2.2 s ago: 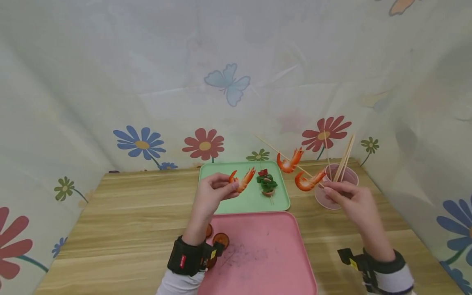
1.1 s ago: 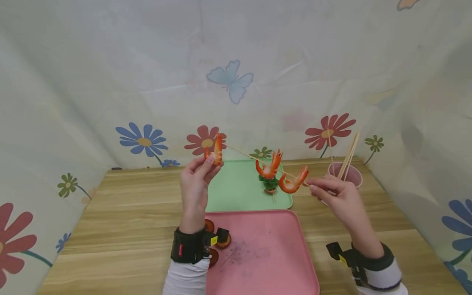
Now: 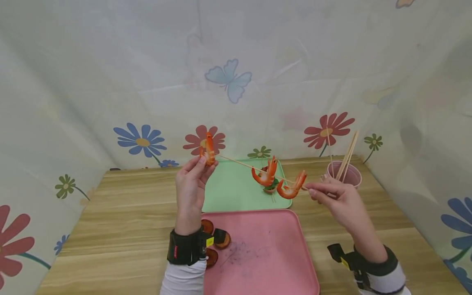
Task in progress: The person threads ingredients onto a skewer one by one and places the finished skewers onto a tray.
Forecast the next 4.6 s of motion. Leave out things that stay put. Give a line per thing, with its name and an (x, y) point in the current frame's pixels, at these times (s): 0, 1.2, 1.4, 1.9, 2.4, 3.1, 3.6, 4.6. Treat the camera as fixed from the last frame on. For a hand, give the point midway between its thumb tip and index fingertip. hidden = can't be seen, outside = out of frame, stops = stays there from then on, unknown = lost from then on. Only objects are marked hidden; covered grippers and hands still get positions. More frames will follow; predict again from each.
orange shrimp: (210, 152) (213, 154) (216, 156) (222, 156) (227, 160) (238, 163) (238, 167) (246, 159)
wooden skewer with shrimp: (273, 175) (273, 177) (273, 177) (271, 176) (269, 176) (266, 178) (260, 188) (254, 179)
left hand: (209, 155) (210, 155) (212, 156) (218, 158) (225, 162) (236, 166) (235, 164) (180, 178)
right hand: (309, 188) (309, 189) (309, 189) (307, 190) (305, 190) (298, 196) (286, 210) (261, 196)

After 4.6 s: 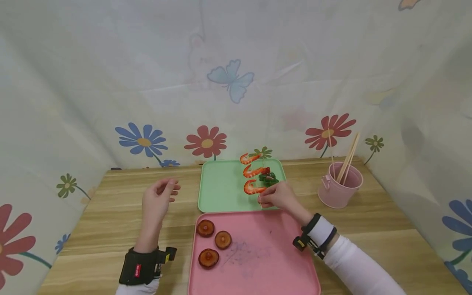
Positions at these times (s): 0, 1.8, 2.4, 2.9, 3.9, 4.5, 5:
orange shrimp: (248, 159) (247, 170) stops
wooden skewer with shrimp: (255, 179) (254, 190) stops
thin wooden skewer: (332, 158) (332, 158) (332, 158) (332, 157) (331, 153) (326, 133) (280, 174)
left hand: (181, 178) (179, 179) (201, 174) (225, 175) (231, 175) (236, 170) (248, 172)
right hand: (262, 197) (264, 190) (331, 131) (329, 136) (328, 122) (330, 108) (302, 144)

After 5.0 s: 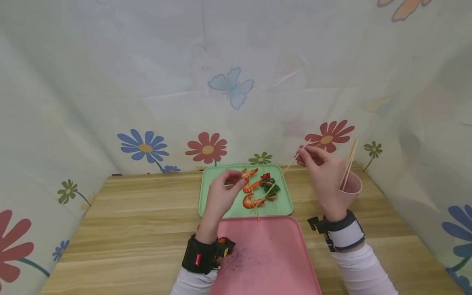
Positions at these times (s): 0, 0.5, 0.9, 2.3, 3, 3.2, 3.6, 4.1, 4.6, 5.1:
thin wooden skewer: (280, 178) (273, 190) (273, 193) (255, 183) (267, 179) (274, 181) (287, 183) (292, 182) (294, 180) (276, 175)
brown shiitake mushroom: (207, 234) (207, 234) (207, 234) (207, 234) (207, 234) (207, 234) (208, 233) (208, 232) (213, 218) (217, 189)
left hand: (248, 177) (273, 192) (274, 195) (259, 181) (239, 201) (228, 212) (216, 231) (214, 232) (221, 217) (224, 188)
right hand: (302, 149) (290, 171) (288, 173) (290, 206) (304, 200) (311, 200) (322, 201) (327, 201) (328, 198) (314, 191)

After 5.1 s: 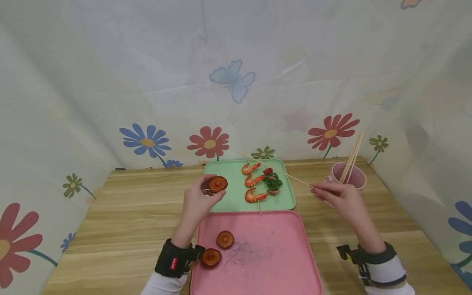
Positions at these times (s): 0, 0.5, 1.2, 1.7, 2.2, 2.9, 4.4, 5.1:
thin wooden skewer: (278, 170) (267, 175) (259, 179) (260, 180) (260, 181) (262, 178) (258, 183) (253, 182)
brown shiitake mushroom: (218, 184) (209, 169) (211, 166) (212, 166) (214, 167) (217, 163) (212, 167) (225, 172)
left hand: (225, 183) (217, 167) (219, 164) (219, 164) (221, 165) (219, 163) (218, 163) (231, 169)
right hand: (316, 187) (308, 188) (304, 192) (304, 193) (304, 193) (306, 193) (301, 199) (300, 201)

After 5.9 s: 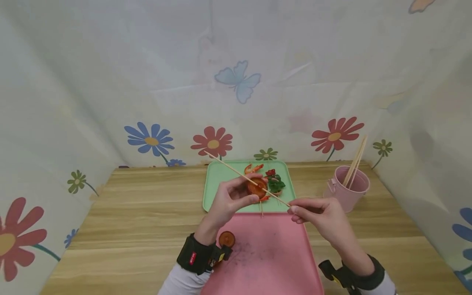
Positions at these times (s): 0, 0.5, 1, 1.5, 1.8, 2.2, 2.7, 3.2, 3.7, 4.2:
thin wooden skewer: (248, 179) (244, 177) (243, 177) (269, 174) (279, 171) (294, 176) (295, 177) (294, 178) (279, 168) (262, 169)
brown shiitake mushroom: (257, 188) (271, 201) (270, 201) (288, 191) (302, 191) (315, 194) (317, 195) (315, 196) (301, 186) (291, 186)
brown shiitake mushroom: (227, 239) (227, 239) (227, 239) (227, 239) (227, 239) (227, 239) (227, 241) (225, 234) (228, 196) (216, 173)
left hand: (263, 186) (277, 197) (275, 198) (253, 209) (239, 224) (233, 238) (231, 241) (231, 233) (234, 195) (225, 171)
right hand: (293, 204) (287, 205) (286, 206) (303, 196) (316, 195) (327, 199) (329, 201) (328, 200) (314, 191) (306, 189)

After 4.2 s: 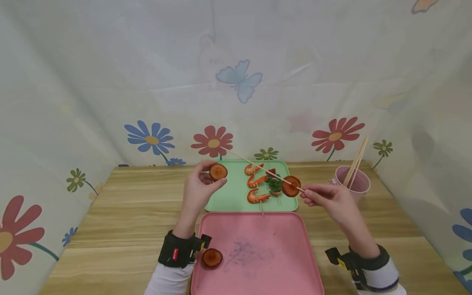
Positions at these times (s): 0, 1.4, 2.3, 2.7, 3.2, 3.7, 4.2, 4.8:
thin wooden skewer: (263, 169) (256, 178) (260, 178) (259, 179) (260, 181) (258, 181) (248, 178) (251, 182)
brown shiitake mushroom: (291, 186) (287, 193) (289, 193) (287, 195) (287, 198) (286, 198) (277, 199) (279, 200)
brown shiitake mushroom: (218, 172) (209, 161) (217, 161) (216, 161) (216, 163) (216, 163) (226, 166) (227, 170)
left hand: (225, 170) (217, 159) (220, 159) (221, 159) (220, 162) (220, 162) (230, 166) (232, 169)
right hand: (307, 189) (302, 194) (305, 194) (302, 197) (303, 199) (302, 200) (293, 202) (295, 202)

